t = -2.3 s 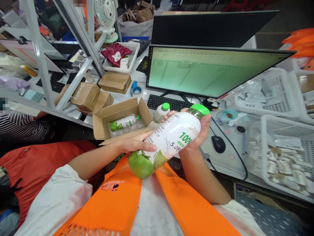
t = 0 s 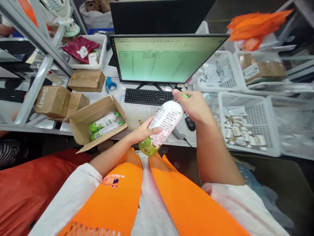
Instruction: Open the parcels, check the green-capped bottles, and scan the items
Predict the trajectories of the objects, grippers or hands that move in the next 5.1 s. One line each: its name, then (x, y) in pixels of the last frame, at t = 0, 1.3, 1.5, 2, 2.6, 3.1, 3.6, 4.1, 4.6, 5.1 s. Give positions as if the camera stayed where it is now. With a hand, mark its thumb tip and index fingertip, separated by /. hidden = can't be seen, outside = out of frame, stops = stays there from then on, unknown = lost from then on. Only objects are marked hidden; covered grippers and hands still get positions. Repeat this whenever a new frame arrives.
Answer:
green-capped white bottle: (163, 125) (167, 125) (167, 127) (155, 125) (146, 124) (146, 116) (144, 116) (134, 109) (132, 110) (131, 111)
gray barcode scanner: (177, 133) (177, 133) (177, 133) (176, 127) (207, 132) (199, 144) (187, 127) (168, 123) (171, 127) (171, 127)
left hand: (163, 129)/(162, 120) (168, 122)/(159, 118) (166, 121)/(170, 120) (161, 125)/(152, 116) (129, 113)/(151, 110) (132, 109)/(147, 105) (138, 108)/(143, 109) (137, 109)/(132, 106) (135, 114)/(127, 109) (155, 120)/(156, 115)
right hand: (171, 90)/(178, 102) (176, 135)/(162, 129) (177, 129)/(168, 134) (175, 134)/(177, 127) (202, 142)/(198, 142) (199, 152)/(192, 147) (187, 133)/(186, 130) (171, 125)/(173, 118) (191, 123)/(194, 116) (191, 122)/(191, 116)

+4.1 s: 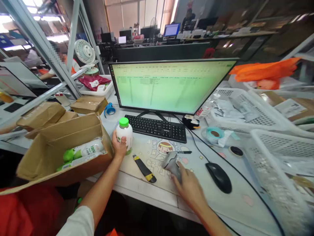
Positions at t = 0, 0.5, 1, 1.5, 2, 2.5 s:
green-capped white bottle: (125, 136) (121, 142) stops
gray barcode scanner: (173, 167) (179, 175) stops
left hand: (124, 135)/(121, 132) (121, 141)/(114, 134) (151, 157)/(152, 150) (162, 141)/(160, 135) (167, 143)/(165, 132) (180, 147)/(178, 135)
right hand: (178, 172)/(180, 160) (213, 175)/(215, 163) (213, 173)/(210, 162) (212, 173)/(211, 163) stops

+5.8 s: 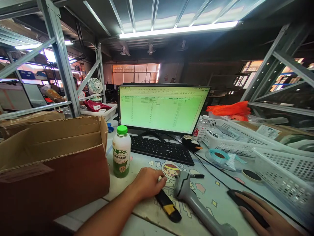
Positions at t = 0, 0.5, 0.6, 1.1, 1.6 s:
left hand: (165, 179)/(164, 180) (165, 178)/(164, 181) (165, 177)/(164, 180) (131, 153)/(121, 143) (130, 152)/(111, 142)

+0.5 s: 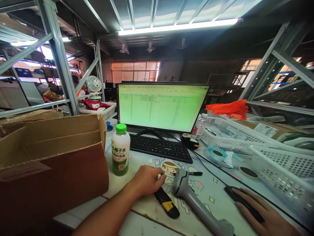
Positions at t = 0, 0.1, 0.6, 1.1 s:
left hand: (164, 176)/(163, 178) (164, 174)/(163, 177) (131, 151)/(120, 141) (130, 150)/(110, 140)

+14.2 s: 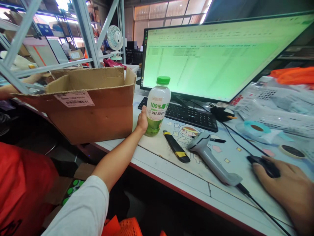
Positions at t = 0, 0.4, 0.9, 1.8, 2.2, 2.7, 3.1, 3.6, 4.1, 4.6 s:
green-capped white bottle: (158, 107) (163, 107) (164, 109) (165, 113) (166, 114) (161, 110) (161, 111) (163, 112) (162, 111) (158, 110)
left hand: (144, 104)/(155, 108) (150, 106)/(154, 116) (154, 108)/(154, 114) (167, 119)/(161, 112) (171, 123)/(159, 111) (162, 114)/(155, 104) (158, 111)/(155, 103) (150, 107)/(157, 106) (167, 119)/(153, 103) (160, 112)/(151, 102)

